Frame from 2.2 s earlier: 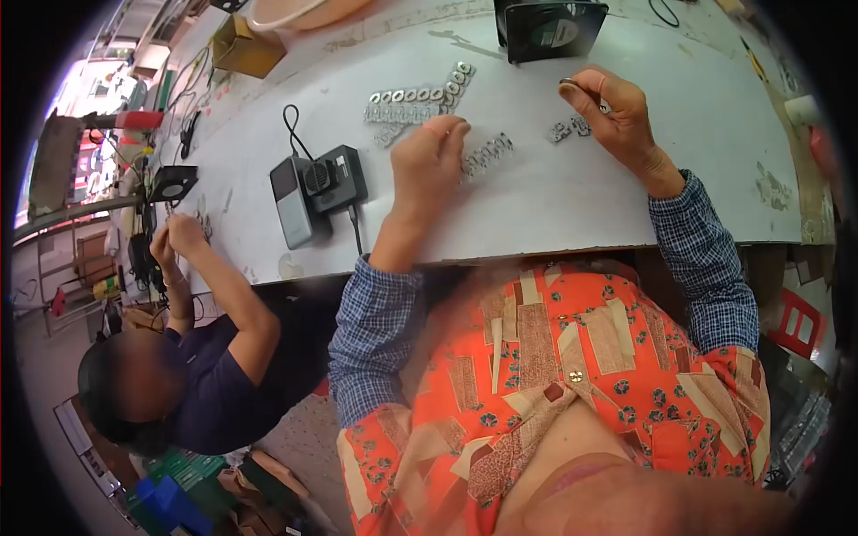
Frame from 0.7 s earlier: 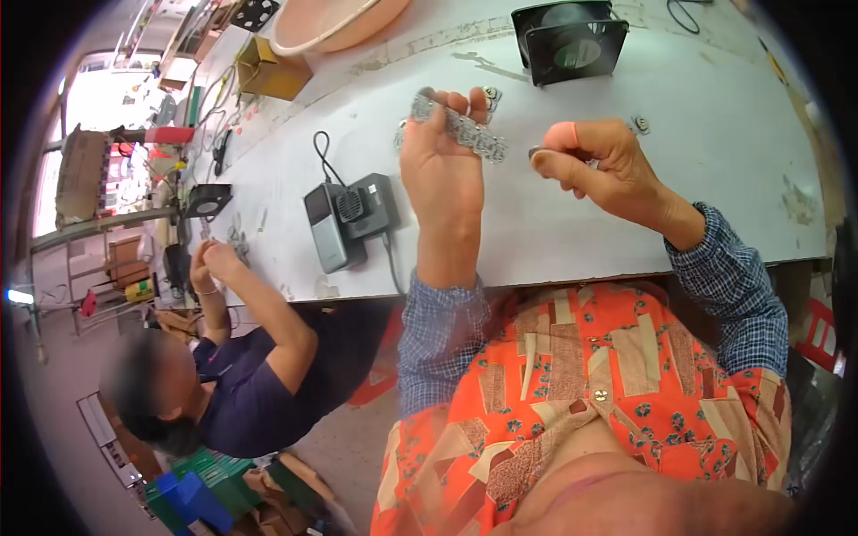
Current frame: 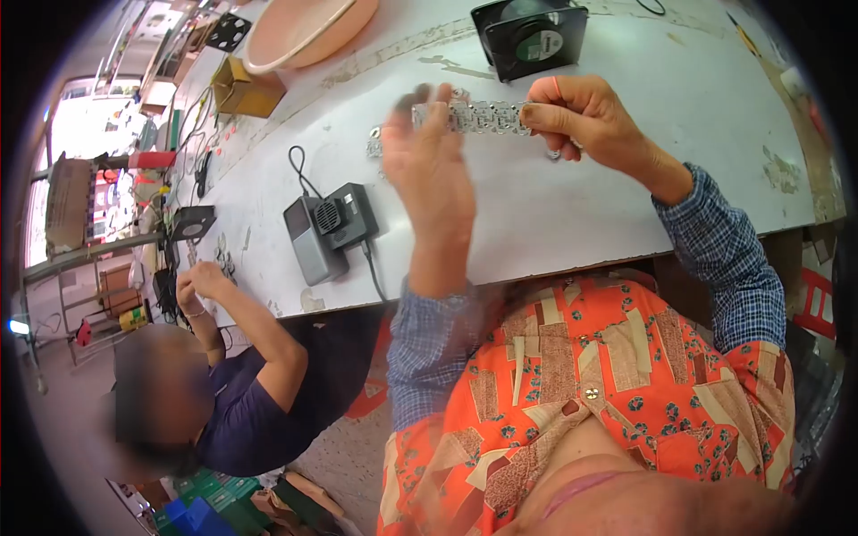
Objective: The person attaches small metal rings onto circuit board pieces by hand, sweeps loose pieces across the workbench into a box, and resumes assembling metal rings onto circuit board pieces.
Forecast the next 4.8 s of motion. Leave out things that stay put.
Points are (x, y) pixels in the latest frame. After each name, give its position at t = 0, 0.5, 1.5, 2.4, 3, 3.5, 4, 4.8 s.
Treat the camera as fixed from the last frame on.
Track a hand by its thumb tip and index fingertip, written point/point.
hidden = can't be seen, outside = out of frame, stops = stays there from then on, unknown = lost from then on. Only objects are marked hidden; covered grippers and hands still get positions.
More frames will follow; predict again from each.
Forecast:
strip of small circuit boards: (476, 118) (520, 139) (528, 123) (536, 140) (530, 133) (534, 122) (537, 120) (549, 146)
left hand: (438, 105)/(420, 89) (528, 143)/(527, 140) (532, 131)/(529, 119) (537, 149)/(539, 138) (530, 134)/(530, 122) (528, 130)/(529, 110) (531, 131)/(534, 113) (539, 153)/(547, 137)
right hand: (525, 113)/(535, 132) (544, 122)/(559, 139) (564, 113)/(573, 134) (566, 144)/(570, 144) (558, 116)/(568, 143) (557, 117)/(566, 137) (565, 126)/(579, 125) (570, 149)/(574, 150)

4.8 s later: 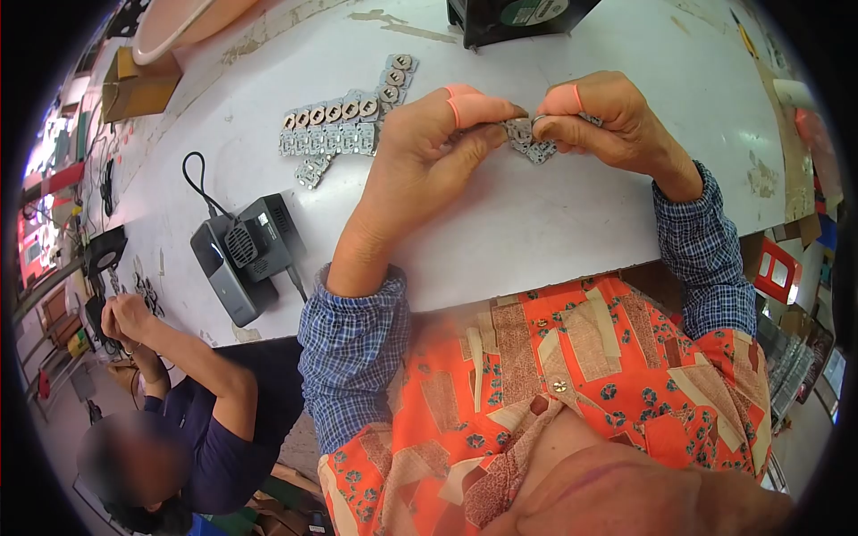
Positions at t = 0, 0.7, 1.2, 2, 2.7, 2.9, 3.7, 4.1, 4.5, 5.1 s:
strip of small circuit boards: (512, 127) (500, 121) (491, 97) (490, 84) (517, 103) (526, 115) (520, 116) (515, 117) (507, 110) (508, 107)
left hand: (499, 136)/(512, 117) (508, 117)/(503, 121) (491, 107)/(487, 86) (489, 101)/(484, 81) (504, 113)/(503, 91) (512, 125)/(515, 104) (519, 118)/(526, 106) (521, 123)/(522, 96) (512, 112)/(514, 88) (505, 115)/(506, 96)
right hand: (540, 134)/(541, 132) (541, 114)/(546, 135) (532, 94)/(536, 118) (535, 91)/(537, 117) (549, 104)/(558, 129) (553, 102)/(560, 127) (562, 120)/(557, 114) (547, 133)/(549, 125) (554, 94)/(555, 124) (546, 93)/(554, 124)

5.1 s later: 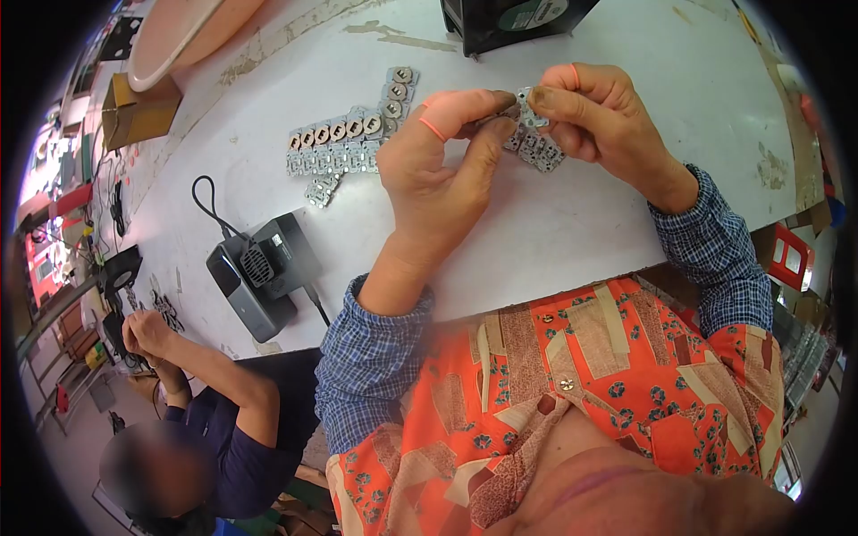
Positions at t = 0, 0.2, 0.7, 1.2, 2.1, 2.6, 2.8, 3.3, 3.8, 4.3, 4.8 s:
strip of small circuit boards: (501, 114) (502, 108) (509, 114) (518, 118) (517, 114) (520, 113) (516, 108) (520, 121) (521, 124) (537, 105) hidden
strip of small circuit boards with round metal cells: (397, 92) (397, 92) (397, 92) (397, 92) (397, 92) (397, 92) (397, 92) (397, 92) (397, 92) (397, 92) (379, 93)
left hand: (500, 122)/(498, 103) (497, 121)/(496, 100) (504, 122)/(506, 94) (512, 122)/(508, 90) (503, 123)/(499, 104) (508, 128)/(504, 110) (502, 122)/(495, 103) (514, 123)/(512, 108) (503, 123)/(504, 103) (511, 131)/(496, 93) (385, 110)/(372, 77)
right hand: (539, 97)/(550, 127) (535, 102)/(549, 119) (545, 121)/(545, 123) (546, 121)/(544, 120) (542, 112)/(541, 134) (538, 104)/(540, 128) (537, 111)/(545, 111) (537, 129)/(535, 135) (539, 107)/(536, 138) (548, 93)/(553, 116) (535, 97)/(555, 97)

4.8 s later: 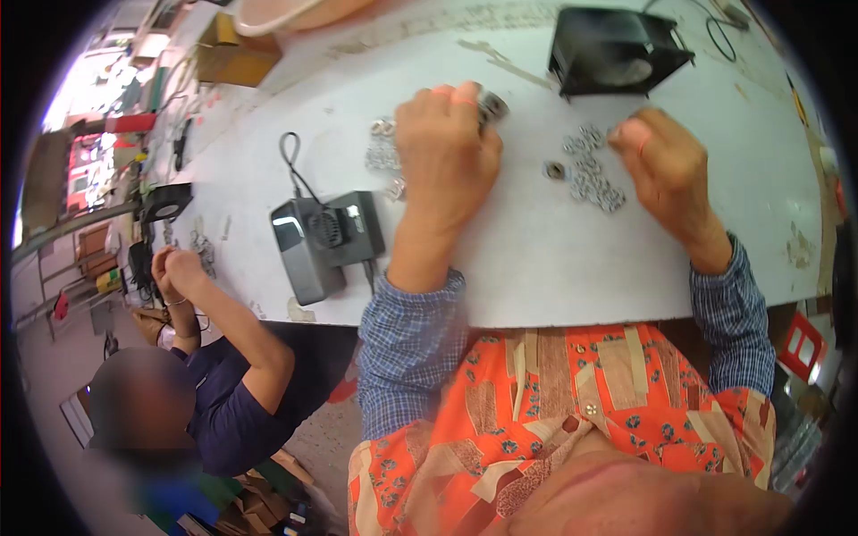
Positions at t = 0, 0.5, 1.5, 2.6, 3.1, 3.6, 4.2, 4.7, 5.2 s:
strip of small circuit boards with round metal cells: (485, 107) (491, 128) (567, 187) (569, 217) (577, 166) (582, 152) (591, 170) (576, 185) (576, 169)
left hand: (483, 124)/(480, 92) (496, 138)/(485, 116) (577, 174)/(579, 153) (577, 222)/(574, 209) (577, 177)/(578, 157) (580, 163)/(581, 149) (577, 173)/(587, 160) (591, 194)/(587, 178) (589, 175)/(589, 152)
right hand: (612, 145)/(629, 149) (588, 171)/(598, 171) (617, 165)/(603, 177) (603, 213)/(607, 219) (619, 155)/(614, 175) (613, 159)/(611, 173) (618, 158)/(618, 155) (611, 195)/(614, 199) (626, 148)/(620, 173)

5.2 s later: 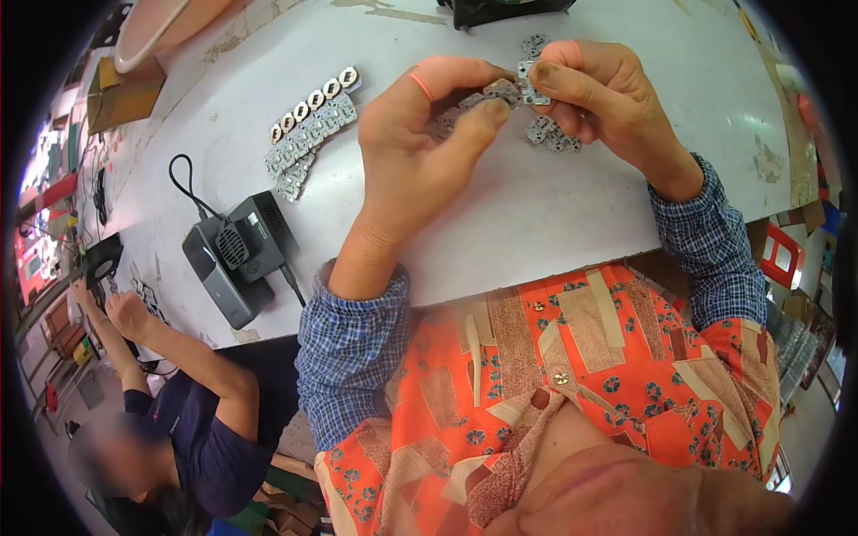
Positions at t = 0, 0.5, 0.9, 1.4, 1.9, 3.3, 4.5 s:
strip of small circuit boards with round metal cells: (480, 103) (478, 94) (485, 85) (476, 106) (475, 96) (508, 80) (495, 91)
left hand: (498, 107)/(493, 79) (489, 101)/(488, 79) (476, 94)/(486, 72) (500, 106)/(502, 85) (500, 95)/(501, 84) (482, 92)/(495, 72) (503, 97)/(499, 90)
right hand: (541, 66)/(540, 98) (531, 77)/(536, 105) (527, 89)/(534, 80) (527, 106)/(533, 98) (545, 73)/(546, 109) (539, 81)/(561, 87) (533, 100)/(545, 105)

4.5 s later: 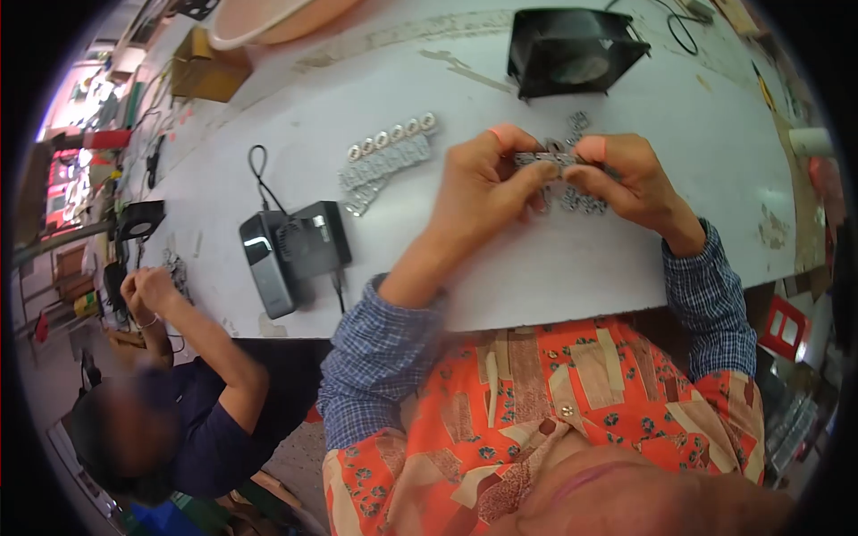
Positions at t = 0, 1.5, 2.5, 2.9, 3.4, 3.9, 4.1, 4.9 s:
strip of small circuit boards with round metal cells: (544, 159) (550, 154) (555, 157) (555, 155) (555, 156) (555, 163) (561, 162) (565, 159)
left hand: (551, 165)/(548, 159) (539, 161)/(546, 147) (544, 162)/(545, 146) (544, 159)/(545, 140) (544, 156)/(545, 141) (551, 169)/(555, 153) (559, 168)/(561, 145) (546, 167)/(555, 134)
right hand: (573, 171)/(581, 175) (573, 157)/(582, 157) (570, 158)/(569, 175) (570, 151)/(568, 172) (567, 169)/(580, 166) (579, 155)/(576, 151) (571, 169)/(569, 173) (577, 155)/(577, 179)

